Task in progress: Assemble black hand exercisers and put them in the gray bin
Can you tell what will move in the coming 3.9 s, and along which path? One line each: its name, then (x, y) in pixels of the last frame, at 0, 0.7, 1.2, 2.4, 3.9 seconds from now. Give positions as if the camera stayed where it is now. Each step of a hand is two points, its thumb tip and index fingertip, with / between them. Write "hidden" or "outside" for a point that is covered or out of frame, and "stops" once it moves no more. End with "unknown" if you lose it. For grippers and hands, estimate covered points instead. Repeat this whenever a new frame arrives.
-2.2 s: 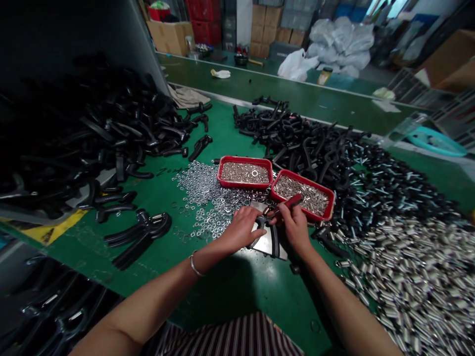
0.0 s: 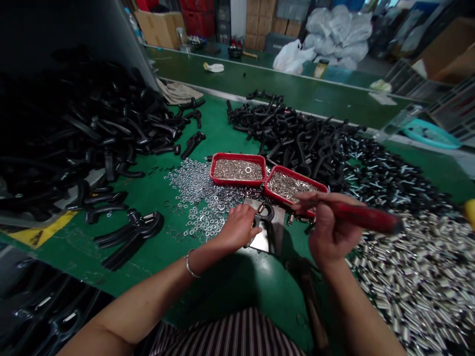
left hand: (260, 228)/(258, 214) (225, 165)/(228, 168) (225, 166)/(231, 165) (227, 166)/(229, 166) (260, 213)/(261, 213)

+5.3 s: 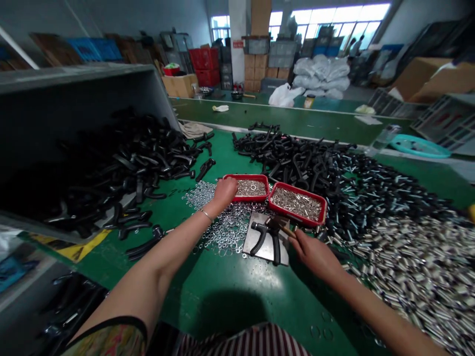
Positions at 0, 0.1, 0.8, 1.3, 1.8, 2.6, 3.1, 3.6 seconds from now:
wooden-handled hammer: (286, 231) (289, 239) (309, 233) (308, 234) (305, 220) (288, 226) (312, 237) (339, 248)
assembled black hand exerciser: (267, 235) (267, 235) (272, 242) (274, 245) (273, 241) (264, 241) (175, 234) (152, 243)
left hand: (237, 186)/(236, 187) (243, 193)/(243, 193) (273, 222)/(272, 224) (275, 225)/(273, 226) (269, 242)/(265, 235) (260, 251)/(253, 246) (168, 239)/(167, 233) (188, 226)/(192, 224)
right hand: (291, 241)/(294, 245) (291, 245)/(295, 250) (308, 240)/(307, 250) (306, 241)/(303, 247) (303, 232)/(301, 231) (293, 237)/(297, 243) unknown

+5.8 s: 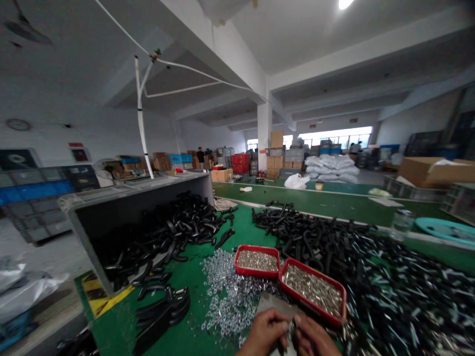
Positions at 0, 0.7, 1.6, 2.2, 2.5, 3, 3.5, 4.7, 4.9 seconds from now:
black exerciser handle: hidden hidden hidden (197, 249) (267, 307) (279, 303) (285, 334) (258, 309) (264, 307)
small silver spring sleeve: (291, 331) (290, 328) (290, 314) (293, 311) (298, 312) (298, 309) (295, 322) (253, 282) (261, 284)
left hand: (287, 321)/(290, 322) (288, 322)/(290, 321) (170, 270)/(173, 267) (197, 257)/(195, 255) (270, 314)/(272, 314) (281, 304)/(281, 295) (299, 327)/(299, 331) (262, 283)/(266, 290) (267, 286)/(272, 291)
right hand: (296, 313)/(298, 323) (296, 315)/(298, 326) (287, 315)/(288, 310) (292, 310)/(292, 310) (297, 308)/(297, 307) (301, 303)/(303, 303) (295, 310)/(294, 309) (288, 304)/(287, 306) (286, 309)/(287, 311)

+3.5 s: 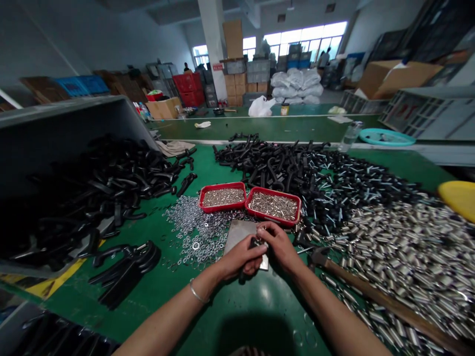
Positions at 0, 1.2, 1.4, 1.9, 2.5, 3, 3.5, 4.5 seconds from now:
black exerciser handle: (251, 249) (231, 240) (237, 237) (249, 244) (246, 242) (244, 244) (246, 249) (243, 238)
small silver spring sleeve: (260, 238) (223, 220) (231, 219) (243, 225) (238, 217) (237, 221) (243, 223) (240, 227)
left hand: (263, 242)/(263, 242) (227, 218)/(233, 222) (232, 219)/(238, 221) (247, 225)/(247, 228) (245, 218)/(244, 223) (241, 222)/(242, 227) (245, 225)/(250, 231) (241, 227)/(244, 231)
right hand: (259, 230)/(259, 229) (255, 224)/(254, 226) (252, 231)/(253, 232) (252, 235)/(253, 237) (294, 233)/(290, 224) (351, 213)/(349, 212) (258, 247)/(257, 241) (248, 238)/(247, 255)

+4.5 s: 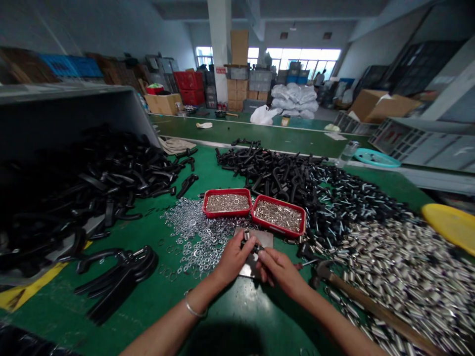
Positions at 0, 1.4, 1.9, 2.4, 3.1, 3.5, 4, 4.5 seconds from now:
wooden-handled hammer: (347, 290) (347, 290) (347, 290) (358, 262) (304, 270) (296, 256) (287, 243) (284, 246)
black exerciser handle: (250, 248) (256, 259) (250, 248) stops
small silver spring sleeve: (247, 236) (260, 241) (260, 240) (260, 240) (260, 240) (260, 240) (260, 240) hidden
left hand: (254, 237)/(255, 242) (262, 246)/(260, 247) (269, 207)/(273, 209) (268, 210)/(274, 211) (257, 218)/(259, 218) (253, 235)/(250, 239) (260, 258)/(252, 227) (249, 253)/(248, 241)
right hand: (263, 251)/(258, 267) (265, 260)/(263, 259) unknown

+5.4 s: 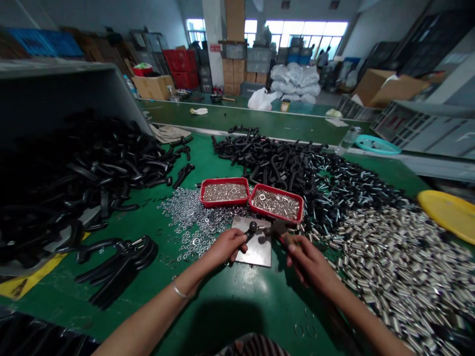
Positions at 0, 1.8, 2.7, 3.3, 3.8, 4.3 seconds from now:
black exerciser handle: (247, 233) (241, 249) (238, 256) (241, 246) (236, 245) (236, 245)
black exerciser handle with curved head: hidden (260, 253) (255, 259) (251, 262) (247, 256) (247, 256)
left hand: (248, 236)/(245, 240) (253, 223)/(249, 227) (251, 234)/(251, 231) (255, 235)/(252, 232) (266, 198)/(265, 200) (262, 194)/(262, 195)
right hand: (293, 244)/(286, 240) (266, 227)/(262, 232) (260, 237)/(260, 243) (256, 238)/(253, 236) (268, 199)/(266, 200) (274, 192)/(269, 191)

